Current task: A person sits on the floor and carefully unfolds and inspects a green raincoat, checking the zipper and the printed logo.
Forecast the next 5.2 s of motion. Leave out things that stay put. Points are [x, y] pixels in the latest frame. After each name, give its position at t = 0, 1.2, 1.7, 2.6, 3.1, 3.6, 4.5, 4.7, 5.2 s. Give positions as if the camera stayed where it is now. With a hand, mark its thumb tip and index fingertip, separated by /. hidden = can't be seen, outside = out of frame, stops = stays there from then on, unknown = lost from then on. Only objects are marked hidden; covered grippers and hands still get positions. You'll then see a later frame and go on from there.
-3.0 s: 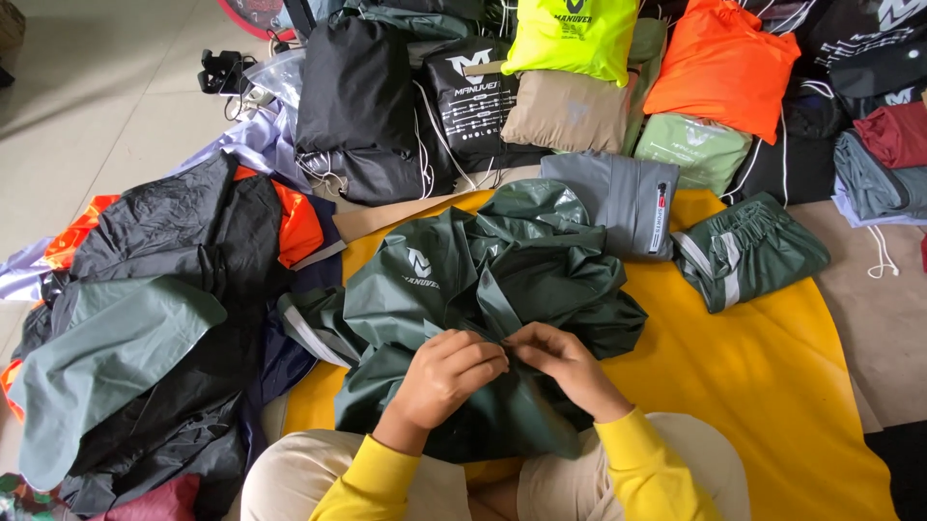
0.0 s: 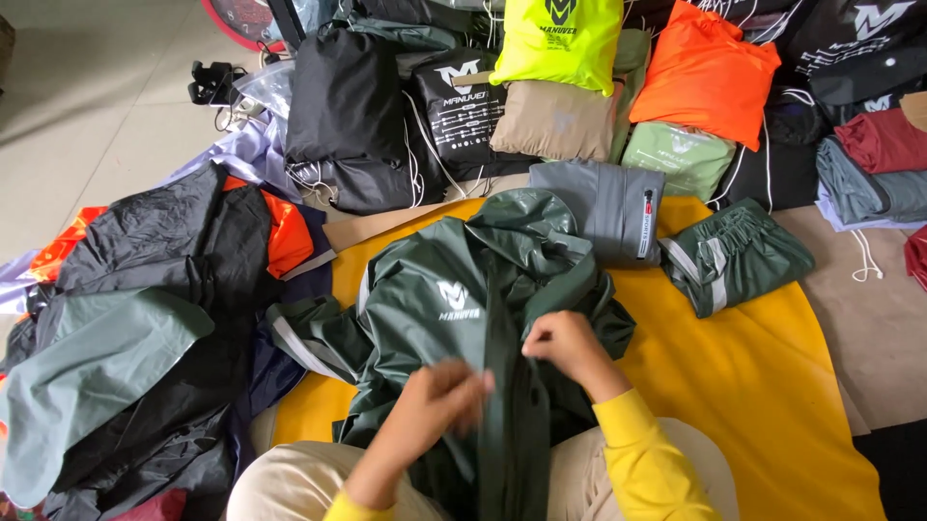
left hand: [492, 395]/[476, 415] [497, 444]/[491, 402] [488, 468]/[488, 458] [496, 475]/[492, 458] [468, 343]/[461, 313] [475, 327]/[471, 307] [510, 378]/[485, 367] [503, 378]/[493, 363] [503, 381]/[492, 366]
right hand: [530, 352]/[531, 349] [615, 305]/[615, 280] [589, 284]/[595, 283] [486, 329]/[486, 313] [485, 347]/[463, 329] [485, 333]/[491, 319] [509, 334]/[508, 334] [503, 328]/[510, 314] [504, 335]/[499, 330]

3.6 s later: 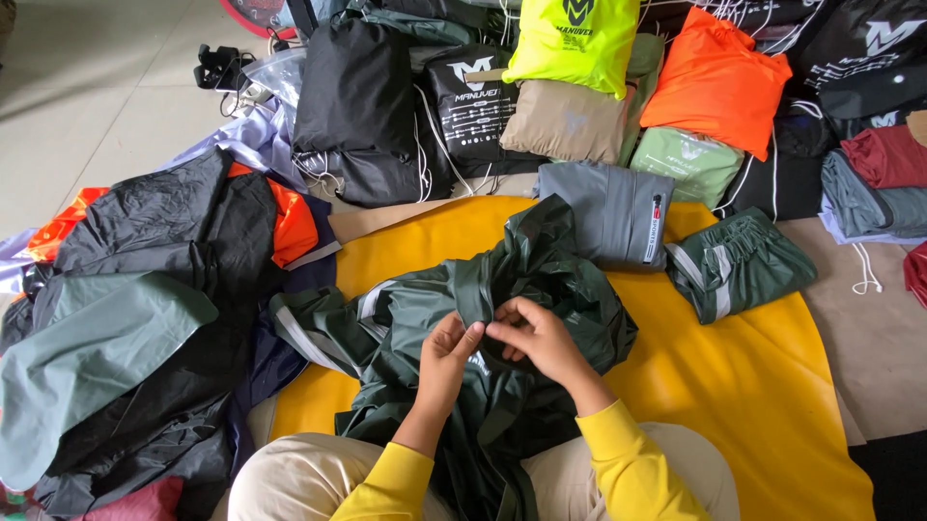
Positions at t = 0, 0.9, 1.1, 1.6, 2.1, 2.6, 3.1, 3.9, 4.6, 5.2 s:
left hand: [481, 327]/[477, 306] [516, 379]/[491, 367] [509, 379]/[499, 364] [510, 382]/[498, 366] [519, 372]/[504, 373] [526, 421]/[487, 410] [530, 511]/[500, 468] [517, 379]/[498, 359] [531, 410]/[506, 364] [528, 386]/[536, 343]
right hand: [491, 333]/[497, 320] [517, 336]/[515, 335] [512, 329]/[520, 316] [513, 336]/[508, 331] [507, 326]/[515, 328] [541, 315]/[546, 316] [575, 292]/[579, 292] [520, 333]/[516, 337] [550, 324]/[583, 314] [541, 327]/[542, 320]

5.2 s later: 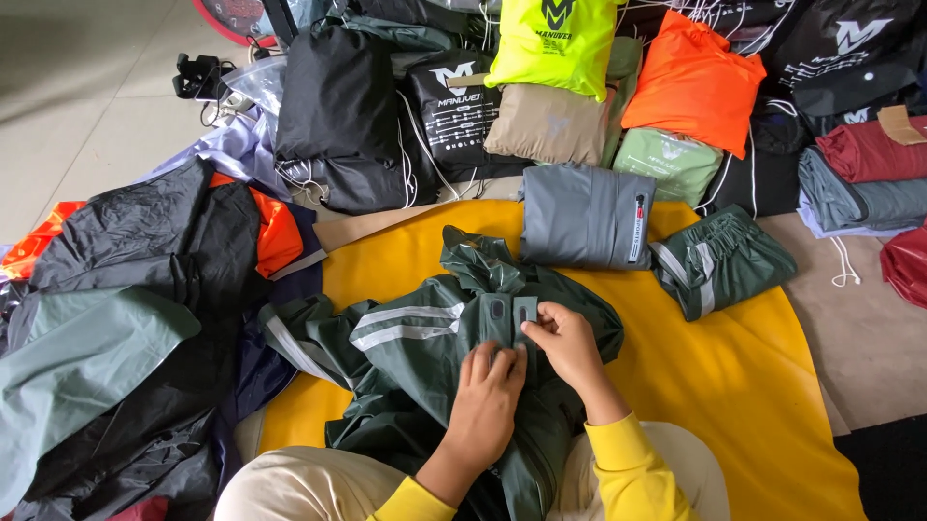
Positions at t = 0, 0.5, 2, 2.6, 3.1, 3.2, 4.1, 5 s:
left hand: [515, 387]/[522, 344] [520, 389]/[523, 359] [519, 402]/[514, 399] [518, 382]/[506, 380] [511, 374]/[492, 353] [516, 381]/[500, 358] [498, 350]/[493, 345] [510, 360]/[484, 350]
right hand: [528, 328]/[528, 321] [525, 327]/[531, 318] [500, 338]/[499, 319] [525, 290]/[538, 281] [538, 357]/[542, 353] [545, 349]/[546, 349] [512, 373]/[519, 348] [507, 369]/[518, 355]

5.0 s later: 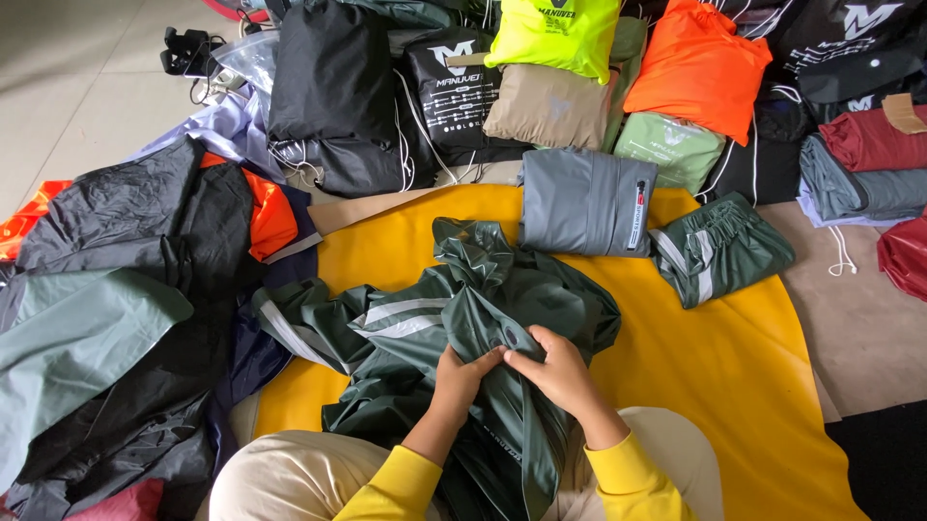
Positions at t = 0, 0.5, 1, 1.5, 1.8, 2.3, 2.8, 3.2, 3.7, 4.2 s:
left hand: [508, 350]/[481, 339] [509, 352]/[481, 327] [498, 354]/[496, 327] [545, 402]/[508, 364] [508, 398]/[509, 372] [492, 384]/[496, 368] [483, 377]/[468, 381] [507, 373]/[471, 351] [501, 373]/[484, 328] [462, 332]/[447, 301]
right hand: [504, 359]/[515, 345] [506, 350]/[515, 342] [513, 363]/[502, 336] [537, 325]/[541, 295] [525, 346]/[523, 299] [500, 368]/[506, 355] [510, 368]/[502, 336] [512, 353]/[507, 324] [513, 366]/[502, 326] [497, 405]/[498, 381]

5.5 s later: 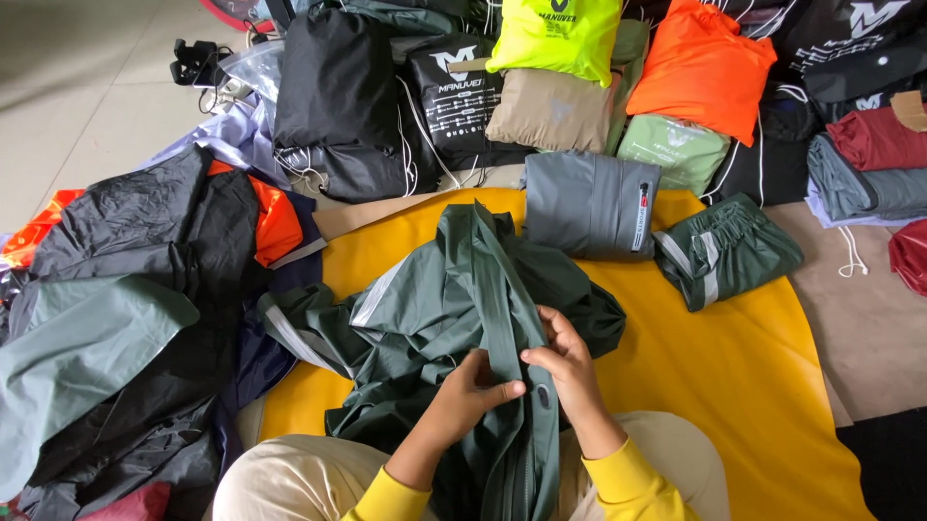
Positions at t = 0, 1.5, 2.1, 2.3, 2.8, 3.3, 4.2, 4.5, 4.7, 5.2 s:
left hand: [520, 389]/[496, 363] [499, 365]/[498, 376] [469, 340]/[474, 346] [441, 322]/[457, 325] [492, 355]/[485, 343] [512, 375]/[494, 352] [495, 358]/[503, 373] [493, 347]/[500, 352] [463, 326]/[461, 338] [516, 367]/[511, 372]
right hand: [532, 355]/[525, 313] [518, 399]/[527, 360] [498, 402]/[508, 361] [504, 431]/[510, 411] [522, 347]/[509, 353] [517, 355]/[514, 356] [520, 366]/[511, 354] [510, 376]/[513, 359] [512, 399]/[514, 388] [517, 303]/[519, 301]

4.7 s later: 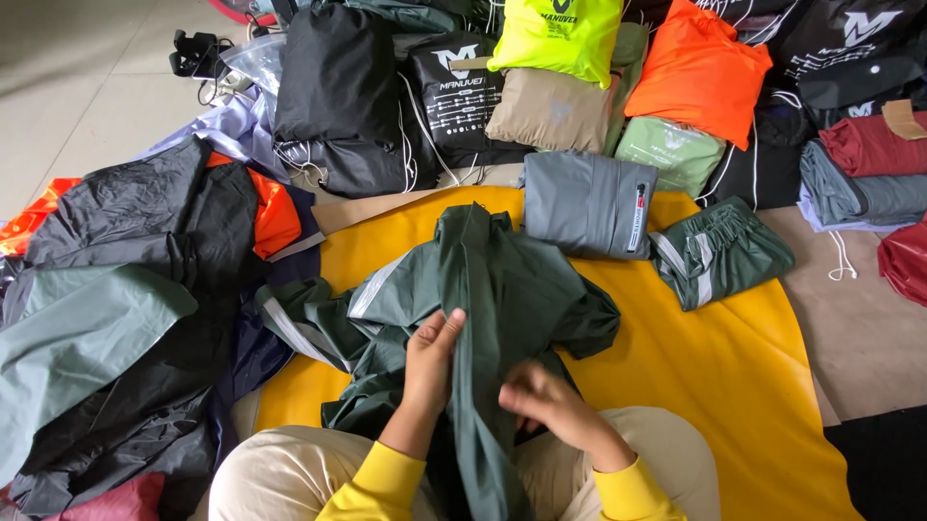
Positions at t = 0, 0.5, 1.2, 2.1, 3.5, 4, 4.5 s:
left hand: [459, 319]/[458, 331] [512, 359]/[506, 365] [456, 311]/[436, 324] [470, 359]/[464, 321] [501, 421]/[503, 419] [509, 388]/[483, 392] [446, 346]/[447, 312]
right hand: [507, 392]/[508, 382] [513, 298]/[515, 296] [502, 374]/[504, 353] [488, 355]/[488, 348] [525, 318]/[525, 336] [522, 312]/[527, 330] [504, 336]/[508, 344]

